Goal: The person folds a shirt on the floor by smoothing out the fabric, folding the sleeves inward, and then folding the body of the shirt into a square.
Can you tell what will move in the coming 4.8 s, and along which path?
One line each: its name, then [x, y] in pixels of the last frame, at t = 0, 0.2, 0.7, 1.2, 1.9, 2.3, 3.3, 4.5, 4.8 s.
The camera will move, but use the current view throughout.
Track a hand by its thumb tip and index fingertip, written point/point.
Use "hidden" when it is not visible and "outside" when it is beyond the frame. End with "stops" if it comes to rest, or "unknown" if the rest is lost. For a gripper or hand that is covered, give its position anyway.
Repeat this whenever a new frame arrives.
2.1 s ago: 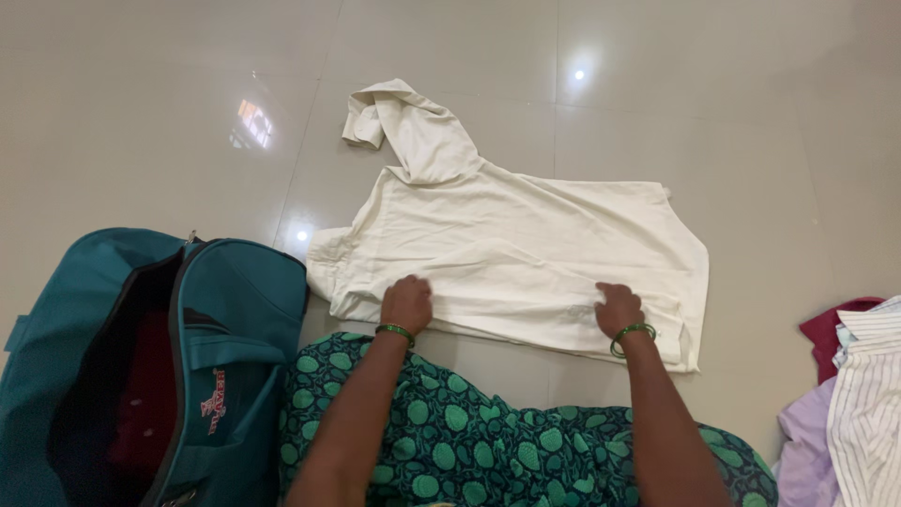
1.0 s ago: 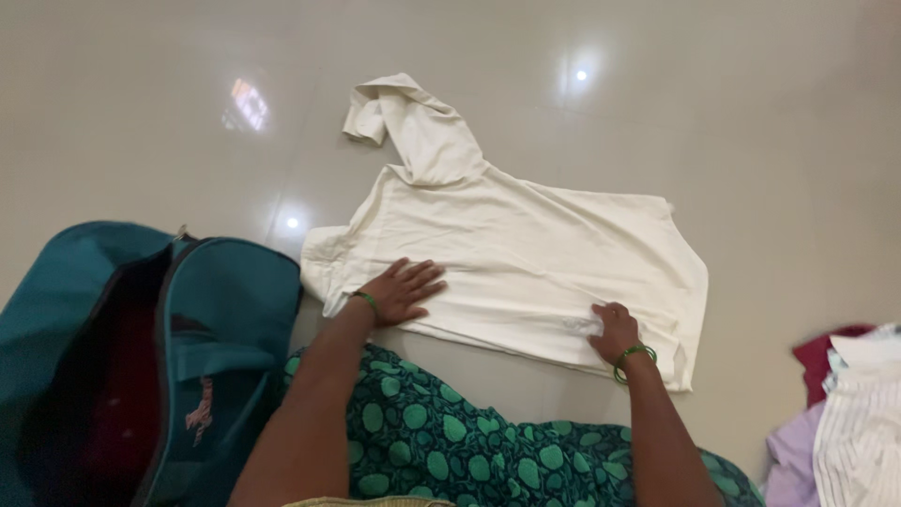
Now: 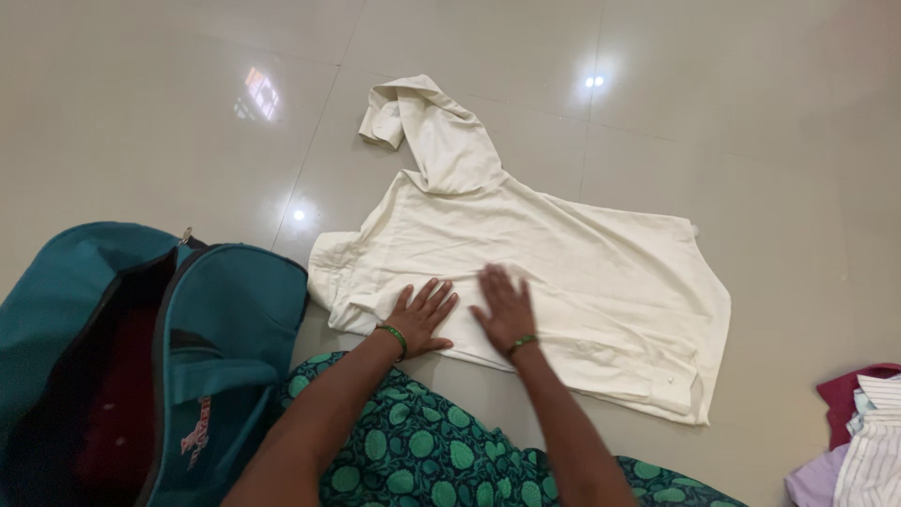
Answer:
left hand: [450, 344]/[453, 296] [451, 344]/[455, 297] [451, 349]/[458, 296] [406, 339]/[432, 291] [417, 342]/[440, 294] [416, 332]/[435, 293] [434, 331]/[440, 321] [494, 324]/[498, 286] [496, 322]/[502, 284]
right hand: [471, 308]/[481, 272] [554, 299]/[569, 269] [593, 329]/[615, 300] [707, 390]/[692, 377] [690, 358]/[698, 355] [691, 359]/[698, 350] [578, 390]/[543, 372] [603, 295]/[615, 264] [653, 277]/[681, 256]

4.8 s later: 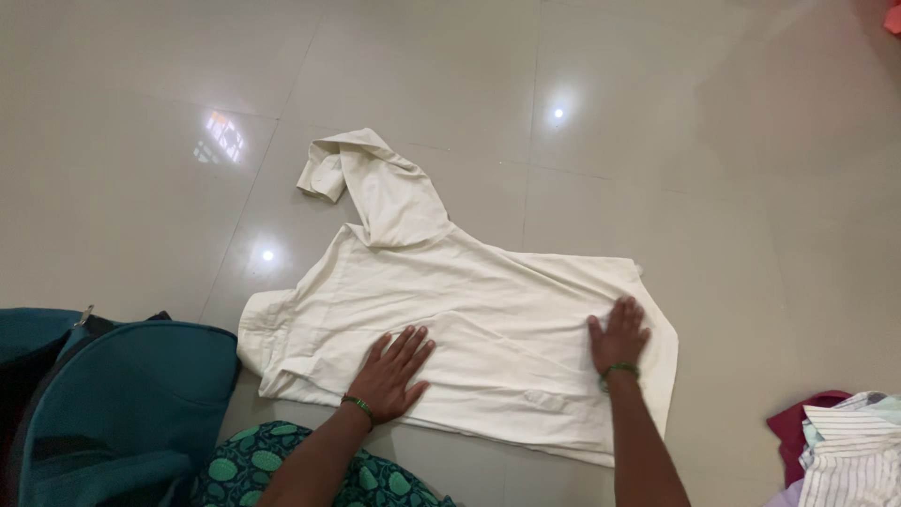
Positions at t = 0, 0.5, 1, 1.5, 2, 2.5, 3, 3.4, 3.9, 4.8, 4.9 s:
cream long-sleeved shirt: [472, 342] [471, 344] [478, 347] [481, 343] [480, 355] stops
left hand: [427, 382]/[431, 340] [425, 384]/[430, 343] [427, 384]/[432, 343] [477, 435]/[487, 391] [474, 452]/[487, 412] [448, 372]/[444, 331] [366, 314]/[331, 287] [394, 317]/[378, 283] [416, 328]/[409, 294] [364, 309]/[348, 275] [364, 309]/[348, 276]
right hand: [594, 317]/[619, 295] [511, 438]/[516, 377] [490, 458]/[495, 415] [535, 382]/[537, 357] [558, 372]/[549, 351] [514, 407]/[530, 375] [529, 399]/[536, 377] [535, 386]/[540, 368] [536, 379]/[560, 350] [598, 340]/[591, 322] [535, 347]/[540, 323]

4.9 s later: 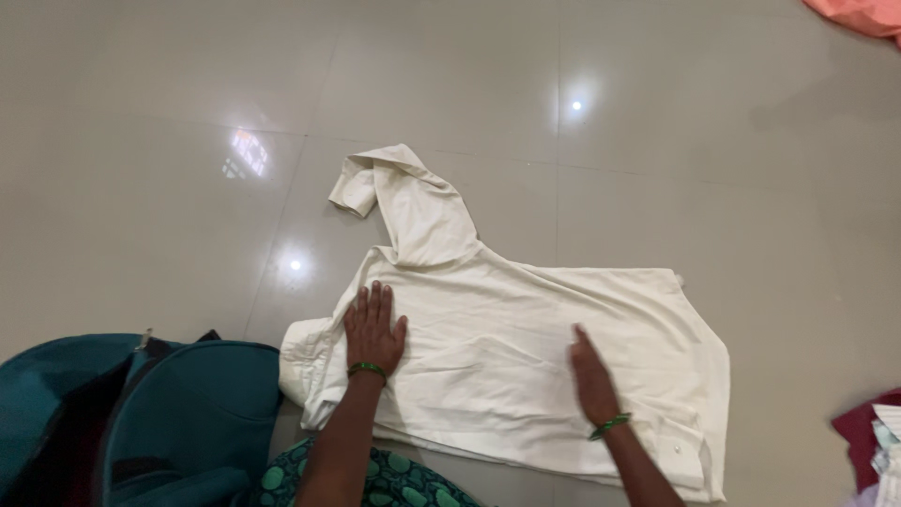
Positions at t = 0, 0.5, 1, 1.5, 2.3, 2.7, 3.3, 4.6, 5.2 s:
left hand: [402, 318]/[386, 286] [402, 320]/[385, 286] [403, 318]/[388, 285] [404, 319]/[388, 286] [399, 313]/[385, 277] [393, 309]/[377, 274] [396, 316]/[376, 281] [396, 318]/[378, 283] [411, 227]/[373, 219]
right hand: [575, 351]/[578, 326] [460, 358]/[461, 320] [622, 345]/[641, 315] [641, 336]/[675, 318] [640, 337]/[683, 320] [638, 341]/[681, 323] [647, 343]/[684, 317] [655, 298]/[650, 289] [666, 296]/[655, 289]

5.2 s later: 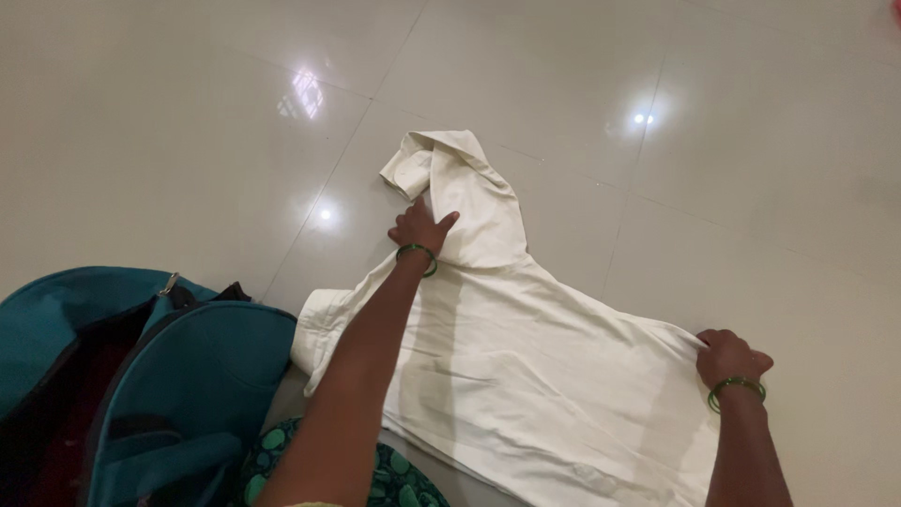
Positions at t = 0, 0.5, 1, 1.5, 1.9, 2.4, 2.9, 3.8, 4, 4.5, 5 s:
cream long-sleeved shirt: [524, 380] [523, 379] [529, 423] [533, 458] [504, 424] [523, 429] [513, 420] [505, 409] [511, 408] [514, 419] [515, 397]
left hand: [458, 219]/[421, 200] [456, 196]/[457, 193] [361, 350]/[370, 341] [393, 417]/[393, 402] [355, 349]/[355, 339] [376, 338]/[354, 312] [363, 320]/[372, 304] [362, 316]/[366, 294] [361, 316]/[363, 293] [365, 299]/[360, 281] [362, 285]/[349, 262]
right hand: [712, 355]/[700, 344] [691, 350]/[695, 344] [729, 446]/[724, 436] [724, 493]/[718, 473] [641, 453]/[631, 422] [448, 333]/[473, 319] [427, 335]/[451, 324] outside [710, 472]/[706, 458] [716, 415]/[722, 437] [733, 398]/[736, 406]

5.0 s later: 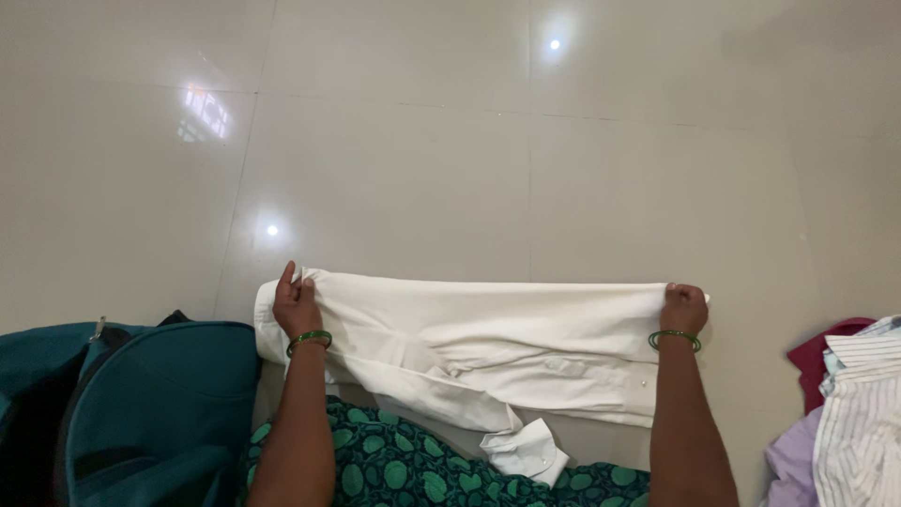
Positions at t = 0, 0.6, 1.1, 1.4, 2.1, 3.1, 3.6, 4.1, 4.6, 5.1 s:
cream long-sleeved shirt: [481, 338] [479, 334] [472, 327] [468, 327] [478, 327] [497, 318] [487, 335] [486, 335] [475, 341] [461, 330]
left hand: [311, 282]/[292, 265] [314, 282]/[282, 262] [315, 296]/[311, 263] [314, 290]/[315, 265] [321, 294]/[326, 263] [422, 310]/[411, 275] [413, 313]/[400, 275] [324, 272]/[307, 256] [315, 269]/[301, 248] [314, 264]/[303, 244]
right hand: [666, 279]/[671, 285] [665, 268]/[674, 269] [654, 287]/[655, 286] [654, 267]/[652, 289] [654, 263]/[663, 268] [441, 315]/[449, 276] [601, 296]/[631, 268] [601, 297]/[633, 267] [663, 290]/[668, 280] [656, 271]/[658, 280]

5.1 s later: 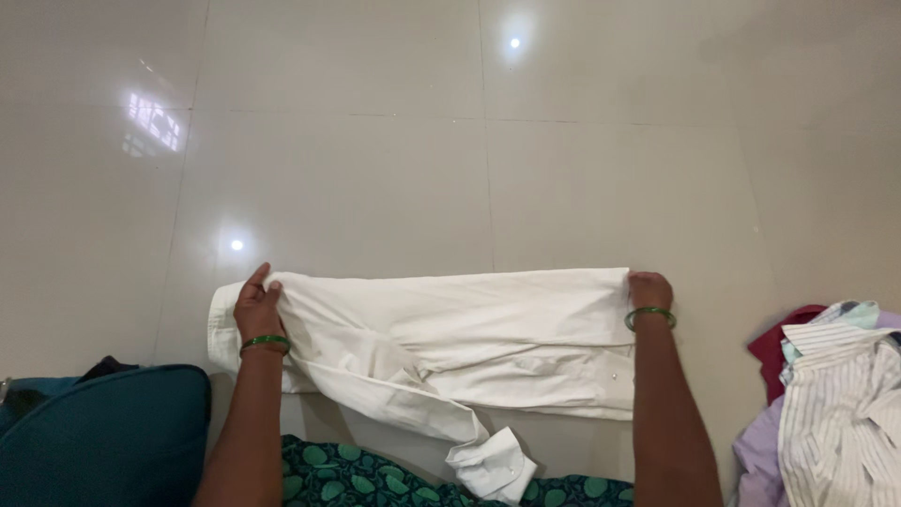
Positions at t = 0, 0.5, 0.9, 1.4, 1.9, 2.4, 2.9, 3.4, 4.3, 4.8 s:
cream long-sleeved shirt: [439, 341] [455, 344] [460, 346] [458, 344] [461, 339] [451, 333] [463, 322] [463, 338] [445, 352] [440, 355]
left hand: [282, 284]/[268, 263] [292, 287]/[287, 267] [288, 283]/[282, 263] [289, 287]/[269, 265] [299, 282]/[267, 254] [302, 287]/[309, 263] [335, 289]/[313, 259] [322, 315]/[300, 283] [337, 391]/[357, 363] [379, 449]/[404, 425]
right hand: [630, 267]/[632, 276] [636, 274]/[638, 286] [646, 274]/[648, 278] [638, 272]/[646, 277] [632, 273]/[642, 280] [568, 280]/[577, 267] [537, 288]/[562, 254] [553, 333]/[573, 300] [468, 464]/[466, 452] [537, 360]/[533, 350]

